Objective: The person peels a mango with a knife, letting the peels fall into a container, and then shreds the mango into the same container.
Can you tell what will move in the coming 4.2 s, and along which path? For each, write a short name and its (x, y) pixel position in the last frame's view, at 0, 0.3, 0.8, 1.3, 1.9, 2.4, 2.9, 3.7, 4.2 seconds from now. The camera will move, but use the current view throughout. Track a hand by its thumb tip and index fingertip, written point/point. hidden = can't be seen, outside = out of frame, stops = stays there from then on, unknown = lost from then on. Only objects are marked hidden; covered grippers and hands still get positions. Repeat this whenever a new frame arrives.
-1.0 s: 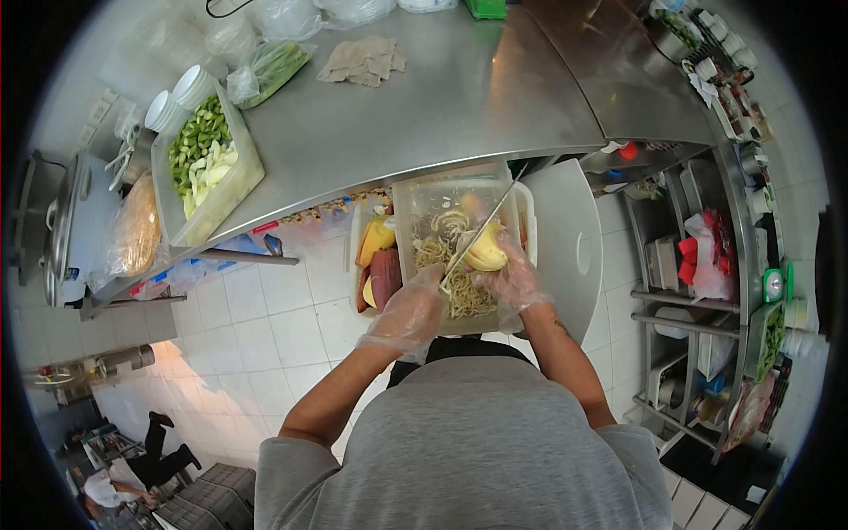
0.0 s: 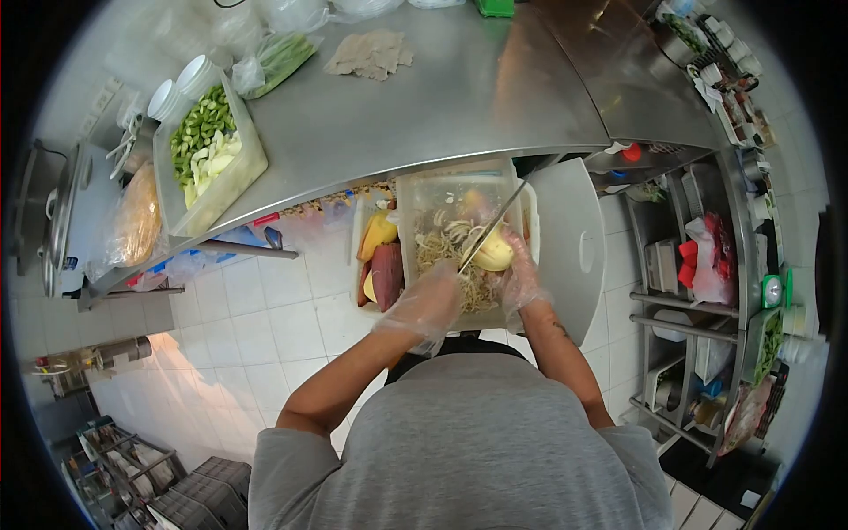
long knife with orange handle: (480, 242) (472, 246) (478, 239) (472, 245) (471, 247) (474, 249) (475, 244) (466, 243) (488, 226)
peeled yellow mango: (492, 250) (494, 250) (485, 245) (490, 245) (487, 247) (489, 247) (487, 250) (502, 240) (499, 233)
left hand: (442, 291)/(448, 282) (449, 286)/(452, 273) (438, 290)/(442, 282) (428, 301)/(432, 285) (425, 301)/(428, 289) (427, 302)/(429, 292) (429, 298)/(435, 284) (437, 286)/(439, 265) (445, 284)/(444, 273)
right hand: (502, 230)/(490, 228) (506, 226)/(491, 227) (502, 229)/(484, 223) (511, 218)/(490, 220) (505, 221)/(488, 222) (508, 221)/(489, 226) (505, 223)/(488, 230) (524, 219)/(507, 219) (522, 210)/(502, 211)

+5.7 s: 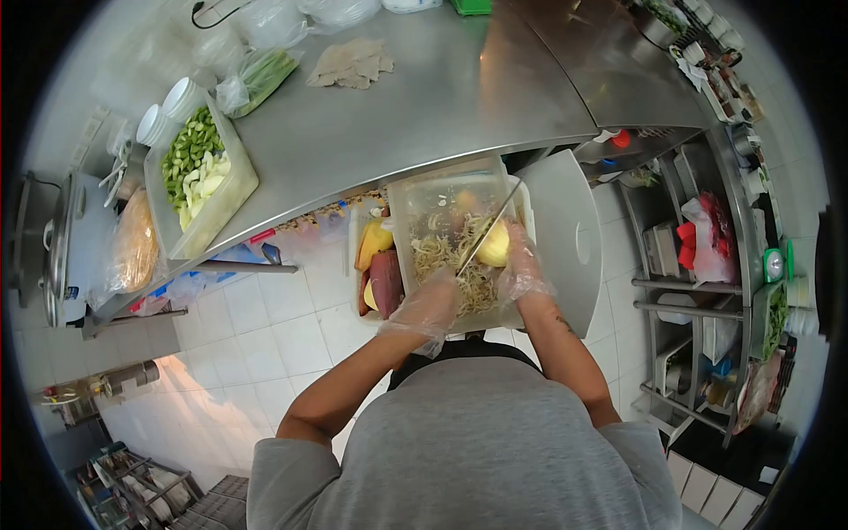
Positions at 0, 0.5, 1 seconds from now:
long knife with orange handle: (478, 242) (472, 238) (441, 249)

